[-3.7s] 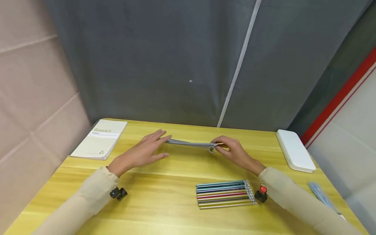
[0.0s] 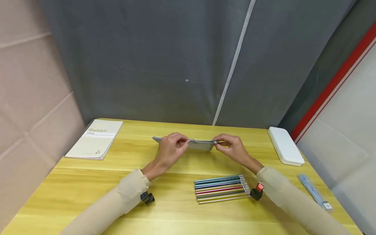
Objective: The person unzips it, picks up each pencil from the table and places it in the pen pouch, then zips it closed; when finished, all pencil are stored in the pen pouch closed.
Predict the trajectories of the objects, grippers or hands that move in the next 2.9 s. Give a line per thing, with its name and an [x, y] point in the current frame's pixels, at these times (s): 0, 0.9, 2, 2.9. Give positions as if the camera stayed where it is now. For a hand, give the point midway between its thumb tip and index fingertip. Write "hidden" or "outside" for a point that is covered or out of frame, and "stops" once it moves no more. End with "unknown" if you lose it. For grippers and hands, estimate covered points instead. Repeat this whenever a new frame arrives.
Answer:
left hand: [188, 143] [168, 138] [154, 138] [175, 143]
right hand: [215, 144] [221, 143] stops

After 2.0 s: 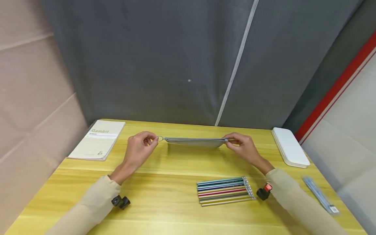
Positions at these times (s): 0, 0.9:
left hand: [155, 140] [177, 145]

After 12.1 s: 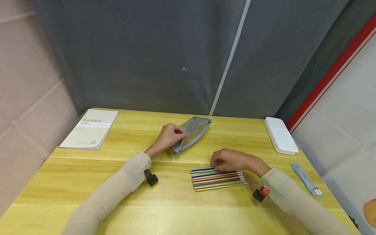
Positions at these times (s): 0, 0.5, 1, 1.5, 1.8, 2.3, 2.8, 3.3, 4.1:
black metallic pencil: [214, 169] [215, 168] [215, 168] [214, 160] [216, 153] [213, 148] [208, 147] [197, 140] [193, 137]
right hand: [214, 170] [215, 171] [214, 170] [215, 164] [216, 156] [213, 149] [208, 145] [198, 137] [195, 135]

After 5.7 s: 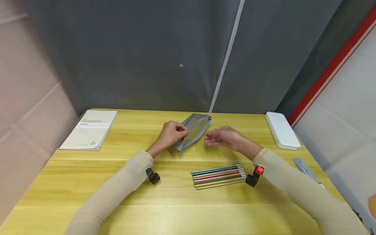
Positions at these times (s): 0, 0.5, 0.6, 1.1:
right hand: [207, 136] [208, 157] [209, 161] [215, 169]

